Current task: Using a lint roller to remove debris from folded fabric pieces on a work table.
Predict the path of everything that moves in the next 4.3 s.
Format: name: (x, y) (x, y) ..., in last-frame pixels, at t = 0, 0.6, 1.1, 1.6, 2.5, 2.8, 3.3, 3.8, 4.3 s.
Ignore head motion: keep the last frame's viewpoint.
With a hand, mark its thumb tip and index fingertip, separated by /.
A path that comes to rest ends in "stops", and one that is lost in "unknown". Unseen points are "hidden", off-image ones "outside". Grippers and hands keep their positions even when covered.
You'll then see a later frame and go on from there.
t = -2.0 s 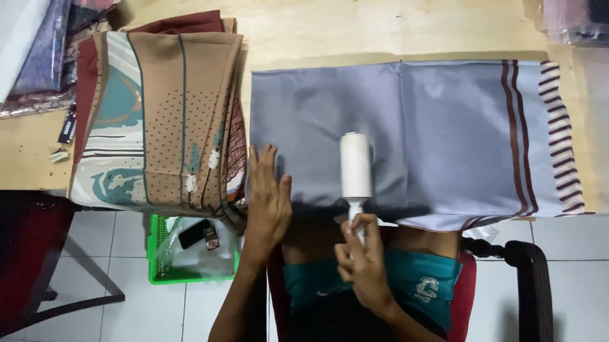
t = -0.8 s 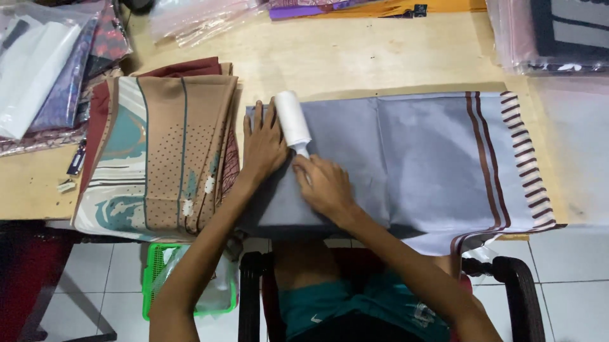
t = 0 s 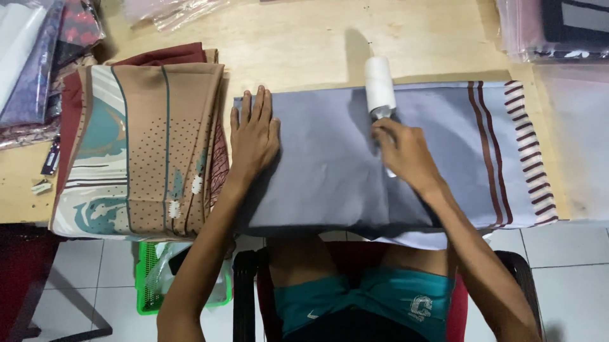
white lint roller: (381, 97) (365, 156) (366, 160) (362, 238) (320, 170) (276, 158) (270, 71) (450, 50) (467, 74)
left hand: (276, 120)/(269, 92) (320, 138)/(323, 106) (361, 103)/(391, 87) (378, 139)/(394, 107) (324, 261)/(320, 215) (319, 254)/(313, 214) (318, 257)/(311, 214) (281, 154)/(267, 119) (271, 94)/(260, 98)
right hand: (378, 133)/(370, 130) (401, 180)/(398, 160) (401, 173)/(396, 159) (400, 250)/(393, 228) (355, 176)/(350, 163) (309, 157)/(307, 148) (300, 78)/(300, 65) (464, 71)/(477, 74) (489, 95)/(483, 77)

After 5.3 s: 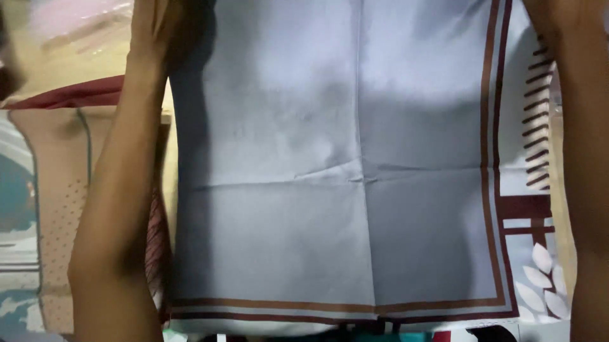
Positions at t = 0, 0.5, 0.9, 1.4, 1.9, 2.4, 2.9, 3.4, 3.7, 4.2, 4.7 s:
white lint roller: hidden hidden hidden hidden (403, 322) (398, 311) outside outside outside outside outside
gray scarf with maroon striped border: hidden hidden hidden (365, 162) (363, 150) (363, 150) (363, 150) (359, 149) (360, 148) (362, 152) (364, 153)

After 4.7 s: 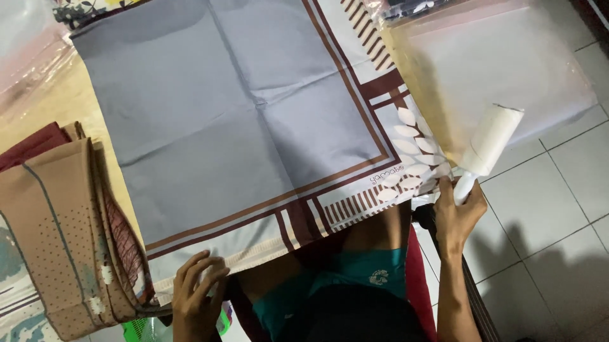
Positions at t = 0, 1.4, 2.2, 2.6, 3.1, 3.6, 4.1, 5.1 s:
white lint roller: (485, 150) (452, 188) (414, 171) (289, 135) (327, 114) (410, 77) (309, 163) (332, 164)
left hand: (227, 275)/(227, 270) (324, 226)/(294, 162) (325, 228)/(289, 162) (285, 164)/(254, 105) (279, 170)/(256, 103) (280, 171)/(255, 102) (290, 197)/(276, 120) (294, 202)/(282, 126)
right hand: (445, 178)/(446, 187) (439, 235)/(458, 228) (409, 215)/(422, 203) (306, 171)/(308, 155) (344, 153)/(343, 140) (409, 115)/(417, 104) (327, 198)/(328, 184) (347, 212)/(352, 193)

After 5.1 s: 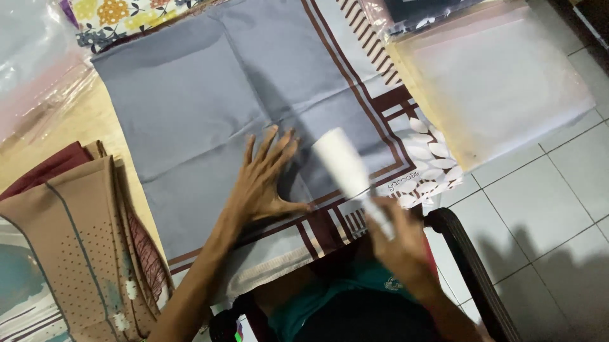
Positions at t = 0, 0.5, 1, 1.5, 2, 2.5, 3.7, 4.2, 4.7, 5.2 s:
white lint roller: (349, 175) (421, 151) (386, 187) (355, 211) (368, 203) (446, 173) (479, 178) (385, 216) (483, 199) (395, 182)
left hand: (313, 213)/(299, 140) (312, 219)/(301, 143) (325, 230)/(310, 164) (340, 281)/(338, 235) (331, 288)/(338, 238) (326, 286)/(324, 249) (329, 287)/(336, 232) (327, 283)/(337, 231) (328, 285)/(336, 233) (267, 277)/(255, 252)
right hand: (366, 221)/(370, 202) (426, 189)/(433, 173) (396, 237)/(406, 217) (373, 255)/(378, 238) (386, 246)/(388, 227) (453, 214)/(459, 201) (476, 219)/(488, 208) (395, 257)/(417, 245) (459, 227)/(462, 219) (396, 219)/(396, 210)

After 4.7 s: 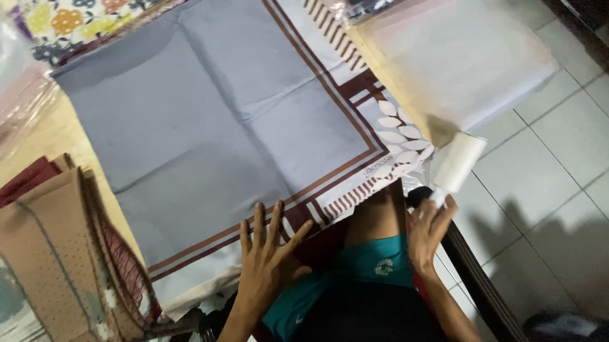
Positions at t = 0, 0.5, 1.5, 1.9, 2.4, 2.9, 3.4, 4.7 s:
white lint roller: (454, 172) (362, 163) (190, 251) outside (260, 280) (349, 201) (259, 192) (254, 140)
left hand: (311, 273)/(310, 220) (242, 270)/(224, 246) (160, 176)/(151, 144) (136, 184)/(147, 149) (208, 294)/(178, 254) (195, 294)/(180, 251) (136, 234)/(123, 209) (146, 197)/(123, 179)
right hand: (433, 202)/(436, 194) (366, 199)/(367, 191) (222, 241)/(220, 233) (251, 325)/(239, 315) (280, 291)/(272, 280) (347, 230)/(343, 233) (275, 241)/(276, 227) (272, 176)/(266, 167)

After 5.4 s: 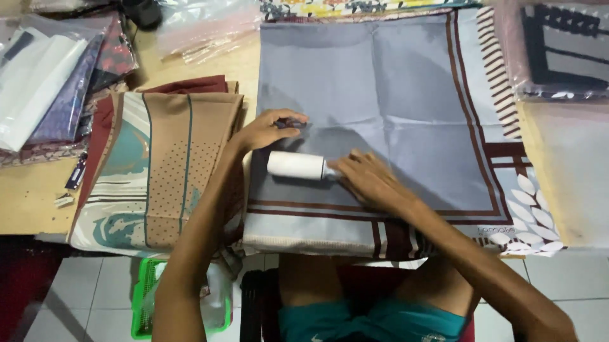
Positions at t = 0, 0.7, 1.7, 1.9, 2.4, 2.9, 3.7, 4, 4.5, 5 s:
white lint roller: (304, 167) (310, 257) (460, 198) (416, 145) (378, 139) (375, 199) (385, 282) (428, 238) (480, 220) (446, 259)
left hand: (300, 134)/(309, 122) (289, 157)/(302, 132) (294, 212)/(285, 174) (315, 159)/(317, 124) (335, 114)/(346, 100) (336, 115)/(345, 100) (341, 123)/(354, 102) (395, 260)/(409, 219) (380, 268)/(413, 237) (381, 265)/(414, 237)
right hand: (339, 181)/(330, 171) (363, 284)/(345, 256) (462, 249)/(488, 236) (441, 180)/(441, 157) (410, 149)/(399, 139) (425, 213)/(407, 197) (424, 297)/(411, 278) (445, 286)/(451, 266) (488, 266)/(501, 258) (454, 308)/(458, 301)

